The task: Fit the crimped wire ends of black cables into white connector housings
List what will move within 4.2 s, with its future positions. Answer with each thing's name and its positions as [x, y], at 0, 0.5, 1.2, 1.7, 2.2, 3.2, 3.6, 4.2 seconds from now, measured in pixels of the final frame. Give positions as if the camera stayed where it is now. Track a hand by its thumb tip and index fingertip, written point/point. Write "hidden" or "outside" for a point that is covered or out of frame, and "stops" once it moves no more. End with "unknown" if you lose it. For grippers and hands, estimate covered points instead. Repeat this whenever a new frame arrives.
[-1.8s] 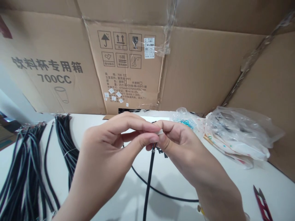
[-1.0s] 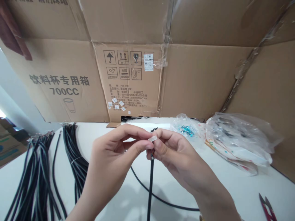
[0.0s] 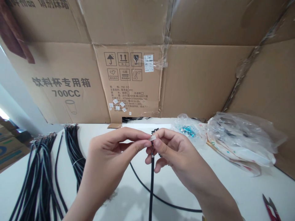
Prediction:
black cable with crimped wire ends: [152, 187] [151, 187] [156, 188] [160, 190] [161, 192] [160, 194] [156, 193] [153, 191]
white connector housing: [153, 138] [151, 138] [152, 138] [152, 139] [153, 141] hidden hidden [148, 134]
left hand: [151, 138]/[152, 140] [149, 139]/[153, 140] [148, 139]/[151, 140] [147, 141]/[152, 141] [151, 142]/[152, 144] [149, 137]/[151, 136] [149, 136]/[148, 135] [149, 133]/[149, 133]
right hand: [149, 136]/[151, 149] [149, 139]/[151, 148] [149, 139]/[152, 149] [149, 138]/[152, 146] [153, 141]/[154, 149] [160, 148]/[143, 149] [155, 141]/[147, 144] [157, 134]/[151, 139]

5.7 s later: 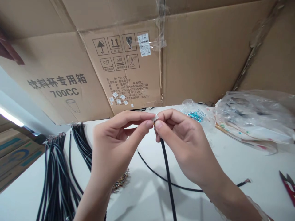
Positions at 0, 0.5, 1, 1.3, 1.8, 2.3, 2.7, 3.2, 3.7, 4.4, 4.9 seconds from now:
black cable with crimped wire ends: [169, 181] [170, 181] [167, 181] [167, 179] [168, 176] [170, 172] [166, 175] [170, 175] [182, 183] [181, 192] [205, 189]
white connector housing: [156, 118] [155, 122] [156, 123] [154, 121] [158, 122] [160, 124] [159, 126] [156, 125] [155, 139] [146, 132] [135, 165]
left hand: [152, 122]/[157, 118] [149, 119]/[157, 121] [149, 120]/[156, 120] [150, 119]/[153, 119] [153, 120]/[157, 122] [153, 121]/[167, 123] [150, 128]/[161, 129] [150, 128]/[154, 126] [151, 140]/[152, 148] [145, 132]/[144, 146] unknown
right hand: [153, 121]/[155, 130] [151, 124]/[154, 131] [151, 123]/[152, 132] [150, 121]/[152, 131] [154, 123]/[159, 131] [152, 124]/[156, 133] [148, 124]/[153, 136] [151, 126]/[155, 135] [156, 137]/[160, 149] [153, 139]/[151, 139] unknown

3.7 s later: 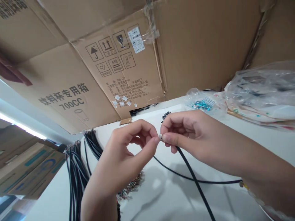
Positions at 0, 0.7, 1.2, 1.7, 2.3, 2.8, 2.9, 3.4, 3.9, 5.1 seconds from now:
black cable with crimped wire ends: [195, 181] [194, 192] [222, 185] [245, 179] [251, 164] [217, 165] [216, 166] [222, 170] [267, 189] hidden
white connector housing: [160, 137] [150, 131] [143, 167] [135, 209] [179, 196] [175, 188] [175, 187] [178, 188] [182, 200] hidden
tied bundle of black cables: [97, 150] [97, 150] [97, 150] [97, 150] [97, 150] [97, 150] [97, 150] [97, 150] [111, 169] hidden
left hand: [156, 139]/[159, 147] [148, 131]/[149, 146] unknown
right hand: [161, 135]/[167, 147] [157, 139]/[156, 138] unknown

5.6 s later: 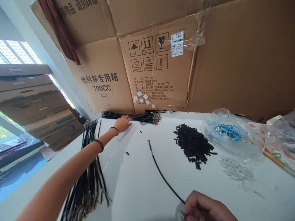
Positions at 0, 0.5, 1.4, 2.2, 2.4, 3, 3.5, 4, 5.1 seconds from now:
left hand: [135, 124]/[134, 120] [139, 137]/[140, 134] [190, 142]/[190, 136] outside outside outside outside outside outside

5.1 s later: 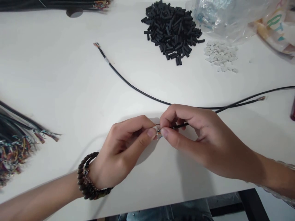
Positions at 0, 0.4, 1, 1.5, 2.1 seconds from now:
black cable with crimped wire ends: [235, 103] [238, 103] [239, 108] [259, 108] [266, 106]
left hand: [155, 129]/[156, 146] [155, 130]/[158, 145] [155, 129]/[160, 144] [152, 125]/[156, 140] [152, 126]/[155, 142]
right hand: [161, 130]/[167, 142] [161, 134]/[164, 143] [159, 130]/[161, 136] [163, 126]/[162, 133] [163, 130]/[166, 134]

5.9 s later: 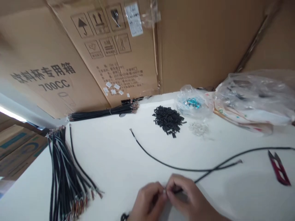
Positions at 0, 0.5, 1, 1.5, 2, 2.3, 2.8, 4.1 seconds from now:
black cable with crimped wire ends: [228, 160] [237, 160] [223, 163] [216, 165] [213, 166] [211, 166] [209, 168] [206, 170]
white connector housing: [165, 192] [169, 191] [171, 191] [171, 188] stops
left hand: [171, 193]/[167, 206] [172, 189]/[168, 207] [172, 190]/[170, 209] [170, 189]/[173, 206] [169, 190]/[171, 209] [170, 190]/[173, 208] stops
right hand: [167, 190]/[172, 199] [174, 194]/[176, 197] [176, 193]/[179, 198] [177, 191]/[180, 198] [177, 192]/[180, 199] [177, 194]/[180, 198] [177, 195]/[181, 199] [175, 192]/[176, 199]

